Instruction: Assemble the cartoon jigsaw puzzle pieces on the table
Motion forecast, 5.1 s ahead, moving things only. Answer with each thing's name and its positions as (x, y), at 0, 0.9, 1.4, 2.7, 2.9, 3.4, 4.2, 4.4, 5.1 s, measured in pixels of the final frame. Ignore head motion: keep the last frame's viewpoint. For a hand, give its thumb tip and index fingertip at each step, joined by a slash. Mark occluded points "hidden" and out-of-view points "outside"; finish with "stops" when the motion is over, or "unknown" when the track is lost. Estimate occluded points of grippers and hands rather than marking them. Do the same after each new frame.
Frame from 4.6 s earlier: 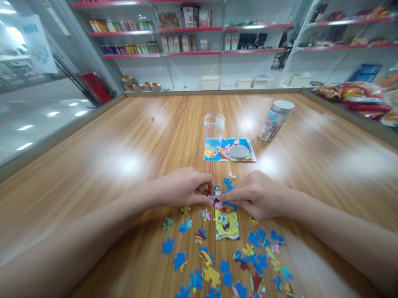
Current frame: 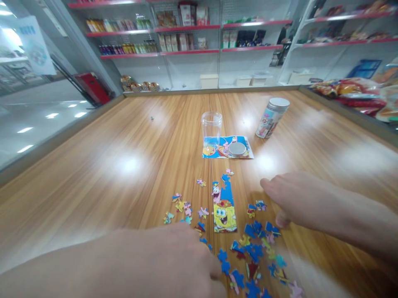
left hand: (201, 278)/(198, 289) (209, 186)/(214, 188) (207, 200)/(205, 193) (210, 197)/(208, 193) (211, 198)/(206, 195) (212, 206)/(217, 191) (189, 159)/(192, 158) (193, 170)/(197, 168) (197, 179)/(200, 180)
right hand: (280, 209)/(273, 203) (226, 187)/(231, 190) (223, 196)/(223, 196) (226, 195)/(227, 198) (227, 193)/(224, 193) (230, 194)/(223, 196) (232, 189)/(223, 189) (230, 191)/(223, 191) (226, 195)/(220, 194)

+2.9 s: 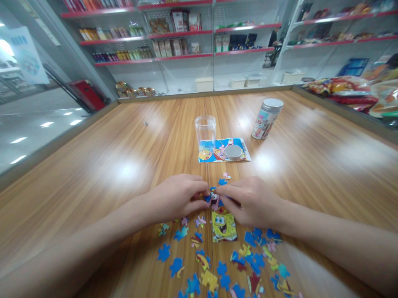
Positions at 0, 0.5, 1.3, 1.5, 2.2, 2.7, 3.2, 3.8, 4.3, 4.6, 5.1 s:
pink puzzle piece: (200, 221) (200, 221) (200, 221) (200, 221) (200, 221) (200, 221) (200, 221) (208, 208) (207, 214) (201, 211) (199, 215)
left hand: (209, 204)/(204, 202) (210, 214)/(215, 197) (184, 164)/(188, 163) (189, 175)/(194, 173) (194, 185)/(196, 185) (189, 216)/(191, 205) (205, 218)/(206, 217) (207, 215)/(204, 203) (201, 215)/(201, 213) (201, 216)/(197, 209) (199, 219)/(195, 210)

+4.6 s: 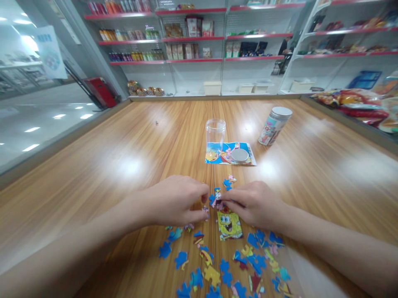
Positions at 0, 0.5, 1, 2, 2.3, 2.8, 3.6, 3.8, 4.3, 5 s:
pink puzzle piece: (206, 209) (203, 213) (197, 216) hidden hidden hidden hidden hidden hidden hidden
red, yellow and blue puzzle piece: (198, 238) (198, 238) (198, 238) (207, 226) (209, 220) (212, 226) (215, 228) (214, 230) (213, 233) (211, 226)
left hand: (206, 214)/(202, 207) (203, 217)/(200, 209) (195, 224)/(195, 217) (203, 232)/(200, 224) (208, 224)/(204, 216) (207, 234)/(205, 225) (210, 243)/(206, 224) (208, 239)/(207, 227) (204, 233)/(205, 234) (205, 224)/(207, 225)

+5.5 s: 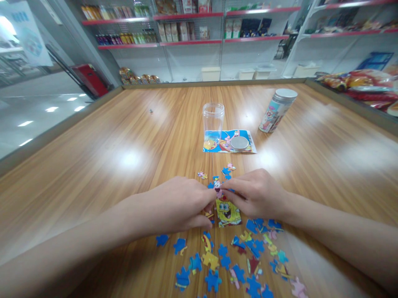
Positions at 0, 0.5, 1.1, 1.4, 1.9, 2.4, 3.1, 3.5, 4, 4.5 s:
red, yellow and blue puzzle piece: (209, 214) (210, 205) (209, 205) (210, 205) (197, 215) hidden hidden hidden hidden hidden
left hand: (206, 223)/(203, 212) (208, 208)/(202, 206) (209, 210)/(206, 201) (210, 213)/(206, 203) (194, 218)/(191, 212) (196, 236)/(199, 237) (222, 212)/(233, 191) (216, 213)/(233, 195) (217, 202)/(229, 187) (217, 200)/(227, 188)
right hand: (226, 193)/(223, 191) (227, 193)/(224, 192) (229, 200)/(227, 203) (232, 209)/(234, 216) (233, 209)/(232, 214) (237, 211)/(237, 215) (241, 200)/(247, 208) (239, 205)/(246, 212) (238, 170)/(230, 168) (240, 169)/(233, 168)

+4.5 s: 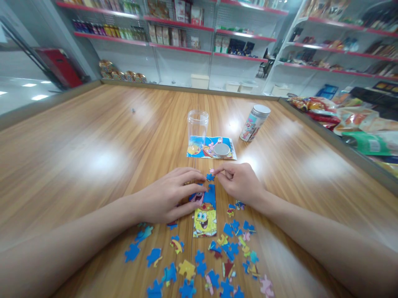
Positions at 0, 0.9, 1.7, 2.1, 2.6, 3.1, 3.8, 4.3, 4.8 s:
right hand: (221, 174)/(214, 174) (218, 175)/(216, 171) (236, 208)/(241, 198) (233, 207)/(240, 197) (234, 207)/(239, 197) (235, 207)/(239, 198) (234, 207)/(238, 198) (235, 208)/(239, 198) (222, 174)/(229, 174)

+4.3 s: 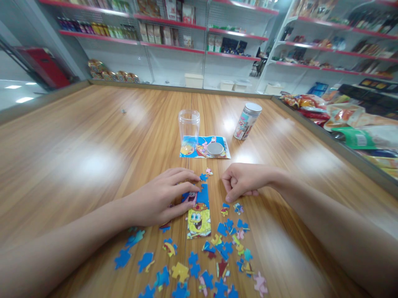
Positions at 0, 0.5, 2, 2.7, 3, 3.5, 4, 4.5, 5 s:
clear plastic jar: (190, 131) (190, 131) (191, 137) (197, 136) stops
round silver lid: (215, 148) (215, 148) (211, 155) (218, 153) (217, 152) stops
left hand: (191, 204)/(200, 195) (190, 203)/(200, 195) (197, 158)/(193, 143) (185, 162)/(190, 143) (186, 161)/(192, 145) (163, 146)/(167, 135) (148, 138)/(136, 141) (146, 158)/(133, 160) (147, 162)/(141, 158)
right hand: (229, 206)/(233, 196) (216, 173)/(223, 172) (211, 164)/(206, 152) (216, 162)/(213, 151) (216, 160)/(211, 150) (237, 152)/(233, 151) (247, 147)/(256, 149) (244, 152)/(252, 152) (240, 159)/(246, 158)

